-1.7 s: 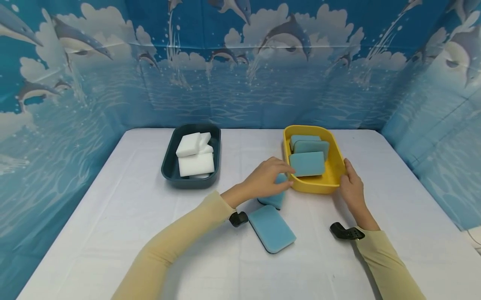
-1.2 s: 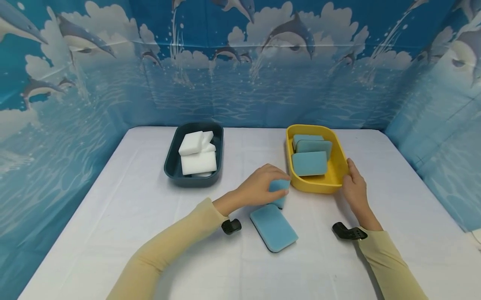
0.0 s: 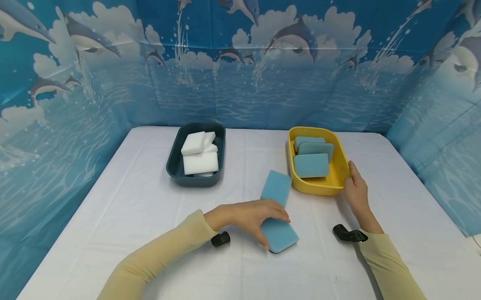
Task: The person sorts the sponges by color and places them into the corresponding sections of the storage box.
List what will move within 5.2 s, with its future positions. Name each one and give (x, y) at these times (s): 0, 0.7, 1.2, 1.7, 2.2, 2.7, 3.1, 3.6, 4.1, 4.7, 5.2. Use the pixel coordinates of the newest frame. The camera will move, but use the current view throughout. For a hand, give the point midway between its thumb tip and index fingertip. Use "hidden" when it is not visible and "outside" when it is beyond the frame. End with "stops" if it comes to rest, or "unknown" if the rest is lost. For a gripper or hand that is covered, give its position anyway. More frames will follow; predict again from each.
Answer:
blue sponge with dark scouring side: (276, 230) (277, 230) (278, 231) (282, 227) (292, 213) (298, 201) (306, 191) (316, 183) (324, 175) (329, 171) (325, 175)
left hand: (287, 234) (286, 234) (288, 236) (292, 229) (303, 217) (309, 204) (316, 193) (327, 184) (334, 177) (339, 173) (335, 174)

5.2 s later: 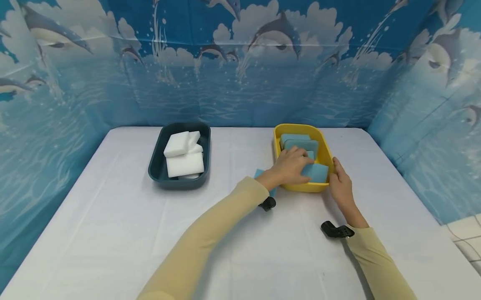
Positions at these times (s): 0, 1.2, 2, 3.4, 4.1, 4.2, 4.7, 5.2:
blue sponge with dark scouring side: (264, 182) (264, 182) (264, 182) (268, 197) (267, 197) (266, 197) (265, 201) (266, 208)
left hand: (321, 171) (293, 176) (282, 183) (270, 189) (265, 191) (264, 191) (263, 193) (263, 196)

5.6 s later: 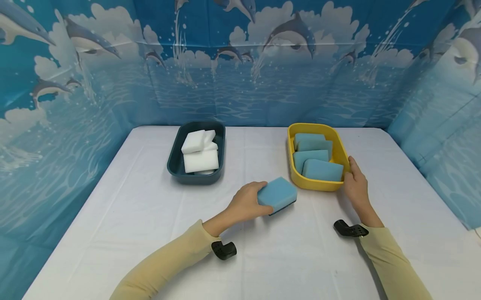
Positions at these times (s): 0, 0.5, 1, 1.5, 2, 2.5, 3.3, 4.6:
blue sponge with dark scouring side: (277, 196) (282, 187) (286, 174) (291, 164) (297, 154) (305, 148) (318, 144) (315, 145)
left hand: (277, 195) (282, 186) (285, 173) (291, 163) (297, 153) (305, 148) (315, 143) (308, 145)

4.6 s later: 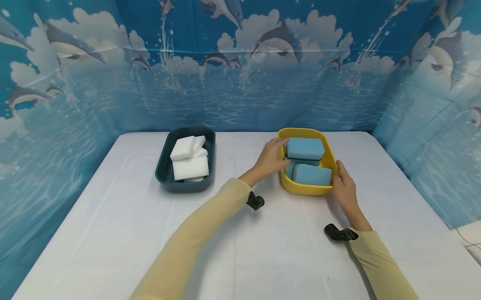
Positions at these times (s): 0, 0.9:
left hand: (297, 149) (287, 166)

